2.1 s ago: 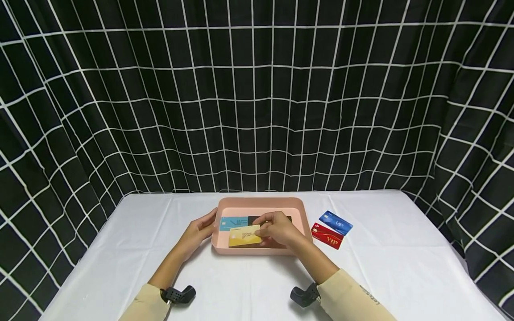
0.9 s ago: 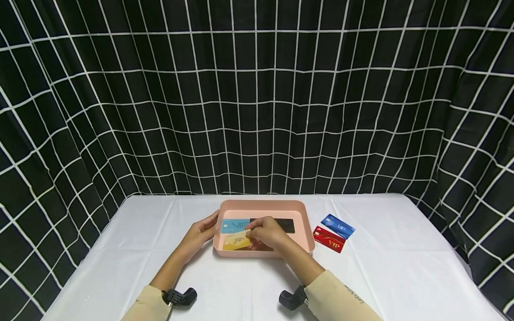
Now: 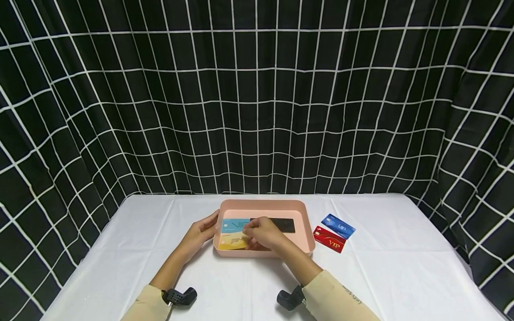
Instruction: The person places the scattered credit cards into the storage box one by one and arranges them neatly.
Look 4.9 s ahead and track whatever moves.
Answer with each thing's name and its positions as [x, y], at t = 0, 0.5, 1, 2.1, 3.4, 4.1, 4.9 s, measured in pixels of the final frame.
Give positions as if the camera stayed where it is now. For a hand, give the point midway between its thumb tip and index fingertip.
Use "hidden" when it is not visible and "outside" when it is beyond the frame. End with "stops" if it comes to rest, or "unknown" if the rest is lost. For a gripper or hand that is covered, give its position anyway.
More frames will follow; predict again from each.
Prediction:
right hand: [256, 224] [256, 223] [257, 222] [259, 221] [276, 218] [288, 223] [297, 222]

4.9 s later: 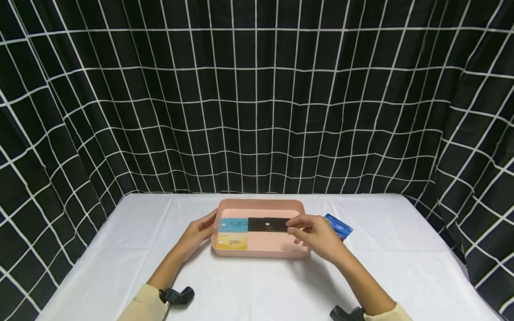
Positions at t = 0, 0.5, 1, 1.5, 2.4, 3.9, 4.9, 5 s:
right hand: [295, 222] [306, 217] [319, 213] [326, 213] [332, 223] [334, 234] stops

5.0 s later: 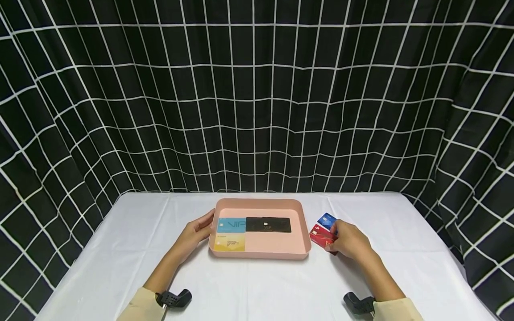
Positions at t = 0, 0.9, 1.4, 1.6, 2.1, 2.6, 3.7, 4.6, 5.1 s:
red VIP card: [324, 236] [324, 236] [325, 237] [325, 237] [326, 233] [328, 228] [327, 223] [318, 224] [312, 227]
right hand: [335, 234] [336, 236] [337, 231] [337, 228] [338, 223] [340, 218] [339, 211] [331, 212] [325, 213]

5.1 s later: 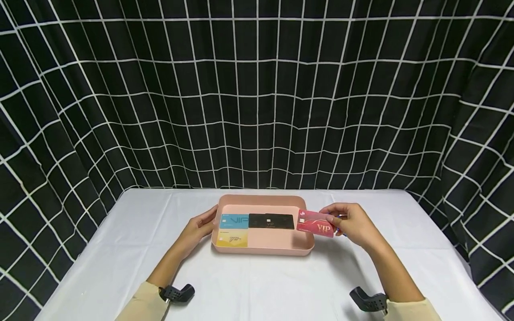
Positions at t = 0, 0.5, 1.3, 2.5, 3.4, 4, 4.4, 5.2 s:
red VIP card: [316, 224] [307, 226] [297, 229] [279, 233] [271, 236] [268, 237] [266, 237] [264, 237]
right hand: [329, 210] [321, 212] [311, 214] [295, 217] [288, 219] [285, 221] [283, 221] [280, 222]

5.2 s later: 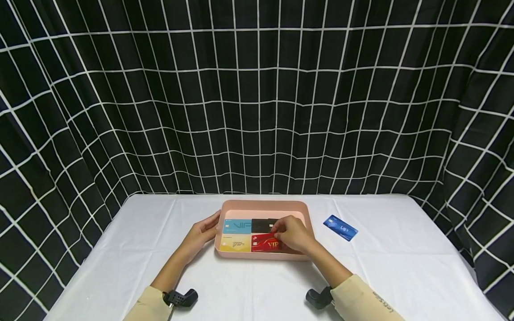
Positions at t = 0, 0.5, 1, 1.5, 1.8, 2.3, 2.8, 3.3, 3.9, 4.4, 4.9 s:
right hand: [283, 227] [283, 225] [286, 222] [293, 220] [300, 221] [314, 223] [328, 217] [340, 216] [348, 221] [351, 225] [353, 227]

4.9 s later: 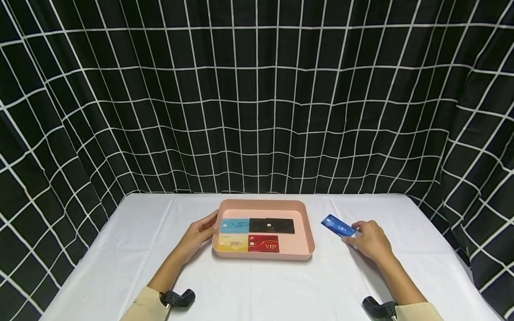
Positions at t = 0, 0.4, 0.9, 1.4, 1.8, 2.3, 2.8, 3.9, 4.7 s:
dark blue VIP card: [339, 226] [339, 227] [339, 226] [337, 226] [338, 225] [334, 219] [326, 220] [304, 229] [291, 234]
right hand: [351, 226] [352, 227] [354, 224] [352, 221] [352, 219] [349, 212] [343, 212] [320, 217] [308, 220]

